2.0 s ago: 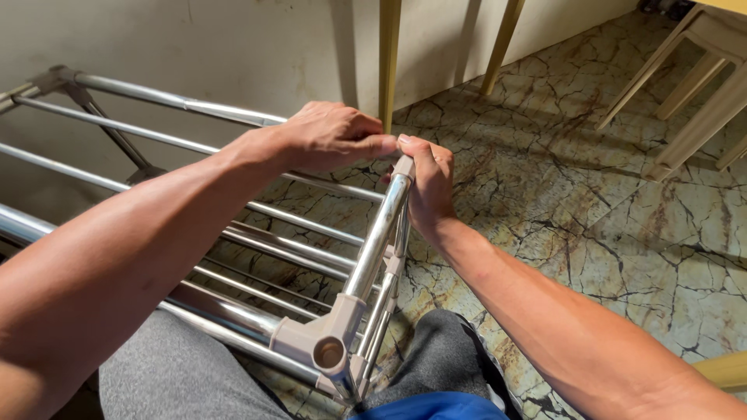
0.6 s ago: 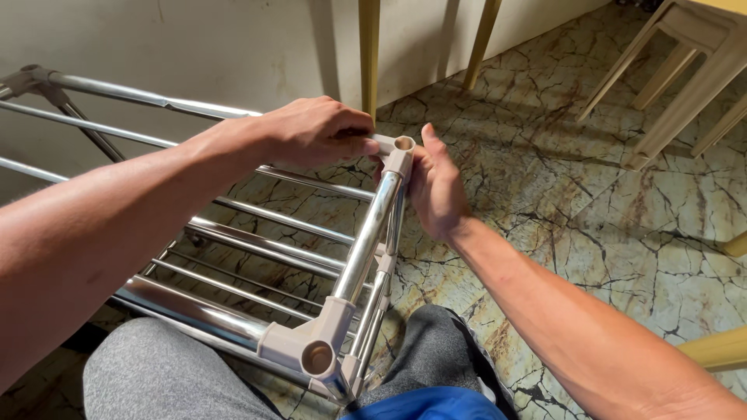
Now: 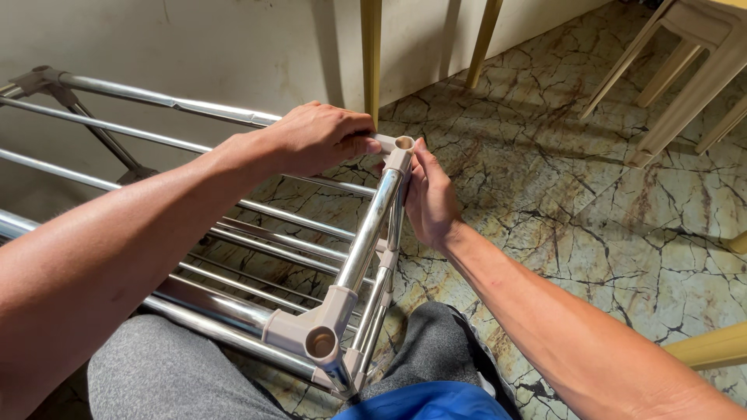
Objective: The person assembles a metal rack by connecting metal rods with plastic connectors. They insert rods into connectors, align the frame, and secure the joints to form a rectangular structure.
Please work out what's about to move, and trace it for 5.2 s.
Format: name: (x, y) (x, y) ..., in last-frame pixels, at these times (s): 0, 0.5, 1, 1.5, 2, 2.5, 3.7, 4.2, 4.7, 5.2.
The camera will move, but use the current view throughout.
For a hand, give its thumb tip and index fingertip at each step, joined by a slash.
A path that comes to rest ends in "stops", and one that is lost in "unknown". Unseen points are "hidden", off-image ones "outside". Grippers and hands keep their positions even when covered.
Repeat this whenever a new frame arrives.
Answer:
chrome tube rack with beige plastic connectors: (224, 222) (208, 233) (215, 222) (227, 221) (229, 224) (231, 224) (224, 215) (223, 213) (217, 212) (249, 205)
left hand: (380, 147)/(358, 144) (342, 138)/(325, 129) (199, 169)/(181, 143) (211, 161)/(204, 162) (212, 164)/(204, 179) (202, 155)/(194, 170) (208, 144)/(204, 164) (203, 150)/(201, 160) (193, 151)/(196, 160) (79, 179)/(54, 164)
right hand: (423, 140)/(386, 148) (426, 145)/(389, 168) (409, 120)/(391, 131) (418, 102)/(399, 117) (424, 106)/(403, 124) (425, 104)/(405, 123) (386, 183)/(410, 128) (385, 171)/(417, 124) (396, 186)/(418, 127) (429, 142)/(429, 92)

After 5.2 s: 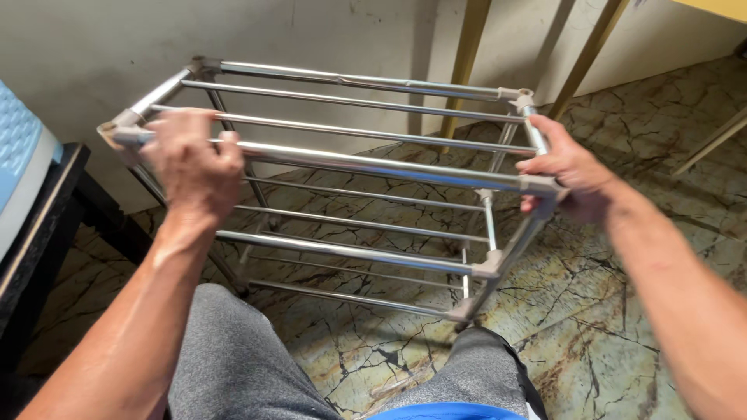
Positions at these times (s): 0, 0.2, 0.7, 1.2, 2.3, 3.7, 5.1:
chrome tube rack with beige plastic connectors: (348, 187) (352, 188) (375, 187) (377, 198) (366, 197) (386, 190) (388, 193)
left hand: (229, 135)/(214, 120) (127, 137)/(100, 130) (141, 173)/(165, 176) (180, 191)/(226, 197) (167, 211)/(228, 224) (217, 112)/(224, 100) (223, 172)/(202, 143)
right hand: (523, 166)/(529, 120) (538, 156)/(532, 108) (402, 135)/(402, 134) (210, 205)/(223, 206) (214, 224)/(235, 214) (216, 234)/(221, 208) (219, 240)/(232, 222)

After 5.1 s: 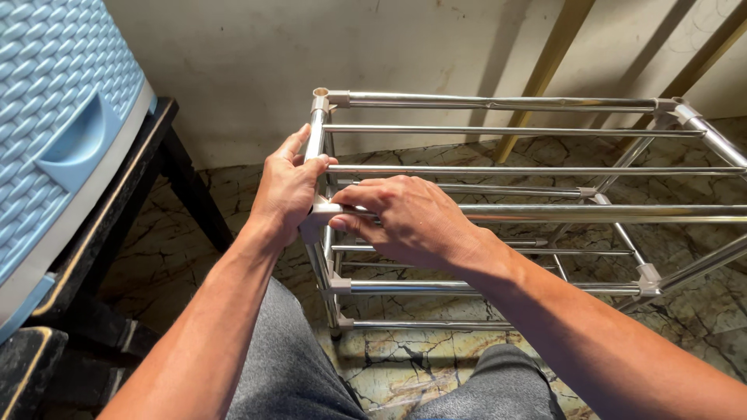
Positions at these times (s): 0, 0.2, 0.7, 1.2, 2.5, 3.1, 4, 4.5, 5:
chrome tube rack with beige plastic connectors: (490, 210) (488, 214) (493, 214) (493, 220) (496, 223) (479, 207) (474, 198) (466, 193) (458, 190)
left hand: (324, 159)/(305, 127) (325, 159)/(306, 125) (323, 129)/(298, 109) (328, 113)/(321, 110) (337, 139)/(311, 109) (328, 113)/(318, 90) (318, 115)/(321, 105) (467, 153)/(453, 136) (488, 166)/(471, 149)
right hand: (330, 227)/(336, 210) (330, 227)/(338, 211) (333, 227)/(338, 216) (411, 172)/(407, 170) (444, 138)/(458, 101) (471, 132)/(477, 110) (584, 157)/(583, 175) (561, 162)/(567, 159) (695, 196)/(695, 187)

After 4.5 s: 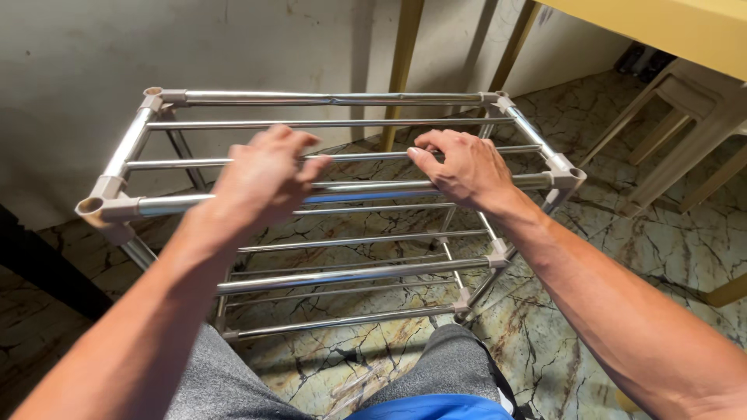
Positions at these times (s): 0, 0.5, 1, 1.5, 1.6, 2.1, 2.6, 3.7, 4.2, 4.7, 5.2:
chrome tube rack with beige plastic connectors: (341, 198) (335, 196) (311, 201) (312, 193) (312, 194) (315, 196) (312, 197) (310, 197) (316, 195) stops
left hand: (327, 162)/(312, 146) (349, 171)/(334, 155) (342, 171)/(336, 143) (486, 173)/(470, 141) (485, 173)/(469, 142) (485, 172)/(469, 141) (475, 152)/(457, 116) (465, 140)/(449, 111) (464, 138)/(446, 108) (462, 141)/(446, 110) (453, 140)/(446, 144)
right hand: (412, 151)/(420, 145) (518, 156)/(519, 147) (523, 134)/(530, 119) (482, 130)/(496, 111) (481, 131)/(496, 111) (479, 133)/(495, 111) (480, 130)/(495, 112) (481, 128)/(491, 114) (510, 143)/(498, 156) (507, 145)/(493, 159) (510, 137)/(492, 159)

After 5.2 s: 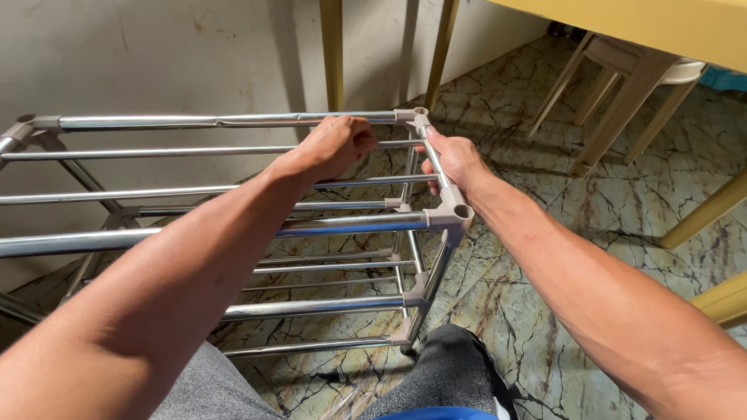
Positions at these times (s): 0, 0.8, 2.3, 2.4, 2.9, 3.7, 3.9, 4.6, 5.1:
left hand: (373, 141)/(368, 146) (374, 151)/(363, 139) (374, 145)/(367, 149) (373, 140)/(367, 154) (386, 157)/(374, 153) (395, 187)/(391, 190) (393, 202)/(389, 183) (368, 128)/(362, 92) (363, 145)/(348, 107)
right hand: (430, 128)/(419, 153) (431, 128)/(419, 152) (430, 128)/(419, 151) (430, 128)/(420, 152) (432, 130)/(420, 153) (431, 130)/(421, 152) (432, 129)/(422, 151) (431, 132)/(441, 121) (398, 116)/(409, 97)

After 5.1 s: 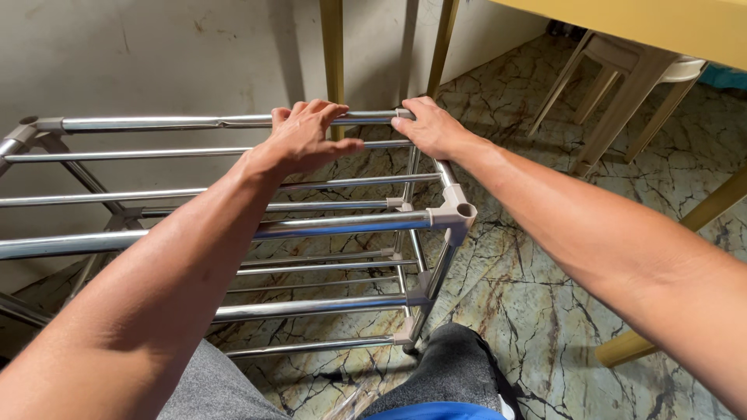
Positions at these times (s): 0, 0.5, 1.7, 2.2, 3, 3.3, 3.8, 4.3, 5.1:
left hand: (360, 150)/(344, 112) (352, 157)/(343, 140) (352, 148)/(347, 144) (356, 154)/(351, 142) (358, 155)/(346, 142) (355, 149)/(349, 149) (354, 145)/(352, 144) stops
right hand: (395, 120)/(405, 100) (403, 124)/(407, 112) (411, 144)/(418, 117) (419, 130)/(425, 123) (397, 130)/(416, 106) stops

